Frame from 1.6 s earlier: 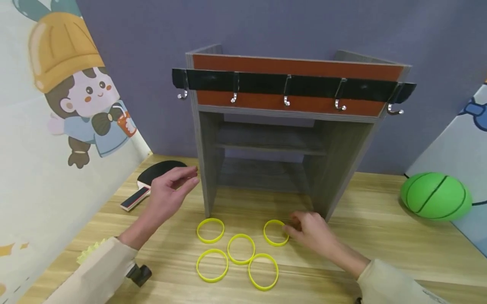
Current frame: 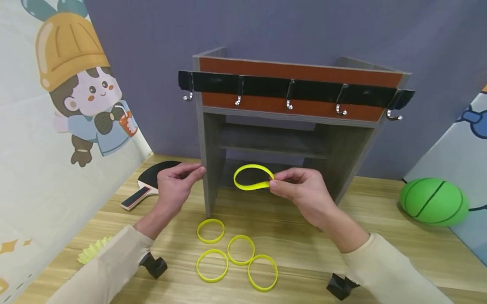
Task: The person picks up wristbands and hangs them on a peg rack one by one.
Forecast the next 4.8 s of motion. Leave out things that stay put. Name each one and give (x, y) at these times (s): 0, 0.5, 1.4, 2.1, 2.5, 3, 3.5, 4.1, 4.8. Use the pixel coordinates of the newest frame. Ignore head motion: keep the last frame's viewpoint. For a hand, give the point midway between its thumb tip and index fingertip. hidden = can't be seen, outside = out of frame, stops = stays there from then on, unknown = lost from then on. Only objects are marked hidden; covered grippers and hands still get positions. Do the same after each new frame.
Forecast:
yellow wristband: (254, 177) (227, 140) (210, 109) (210, 115) (197, 115) stops
right hand: (275, 184) (249, 147) (228, 119) (224, 122) (227, 129) (242, 166) (271, 222) (280, 258) (274, 264)

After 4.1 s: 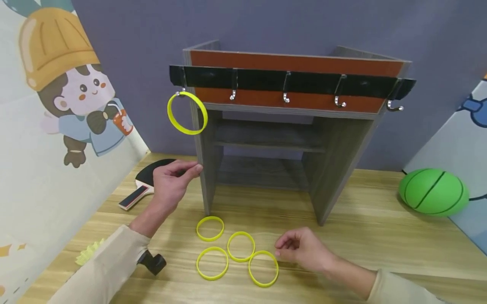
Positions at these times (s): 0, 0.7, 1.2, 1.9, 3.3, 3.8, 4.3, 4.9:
yellow wristband: (263, 269) (263, 269) (266, 270) (281, 276) (303, 199) (287, 169) (266, 136) (245, 117)
right hand: (278, 255) (272, 261) (276, 262) (294, 267) (323, 202) (307, 172) (287, 140) (265, 122)

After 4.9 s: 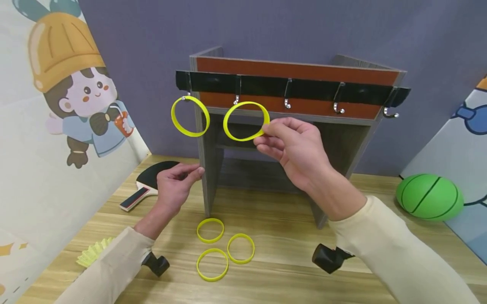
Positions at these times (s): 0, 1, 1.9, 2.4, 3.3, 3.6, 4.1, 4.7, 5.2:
yellow wristband: (247, 121) (238, 115) (236, 121) stops
right hand: (266, 126) (255, 119) (261, 157) (256, 197) (252, 240) (255, 245) stops

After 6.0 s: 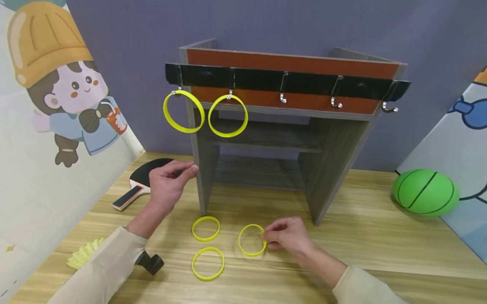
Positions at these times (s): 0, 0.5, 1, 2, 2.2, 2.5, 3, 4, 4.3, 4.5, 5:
yellow wristband: (253, 240) (264, 227) (273, 207) (282, 139) (284, 133) (283, 124) stops
right hand: (265, 237) (278, 226) (289, 202) (301, 128) (302, 119) (301, 112) (299, 110) (301, 159) (289, 201) (275, 222) (247, 268)

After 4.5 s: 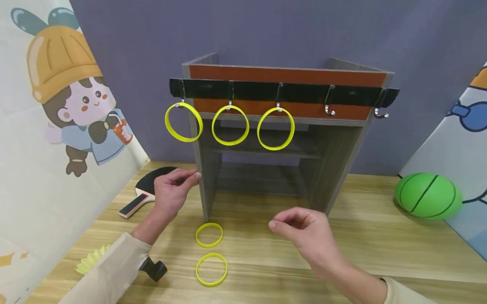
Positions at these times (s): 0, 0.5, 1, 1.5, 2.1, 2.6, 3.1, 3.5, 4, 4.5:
yellow wristband: (212, 269) (212, 269) (212, 269) (212, 269) (212, 269) (211, 268) (212, 267) (213, 272) (216, 277) (228, 285)
right hand: (275, 225) (249, 272) (231, 279) (227, 273) (225, 270) (224, 269) (225, 269) (227, 269) (230, 270) (243, 276)

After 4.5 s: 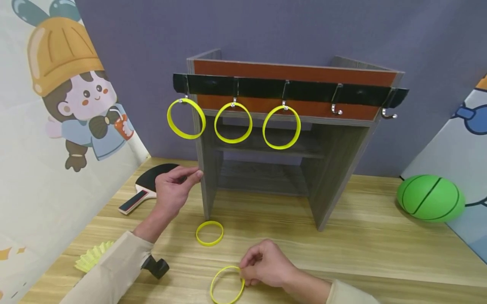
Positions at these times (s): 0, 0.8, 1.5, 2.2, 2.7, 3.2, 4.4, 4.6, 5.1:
yellow wristband: (228, 285) (246, 273) (277, 216) (320, 157) (336, 132) (338, 125) (329, 130) stops
right hand: (243, 277) (263, 268) (297, 217) (342, 165) (359, 140) (359, 134) (341, 157) (330, 170) (297, 198)

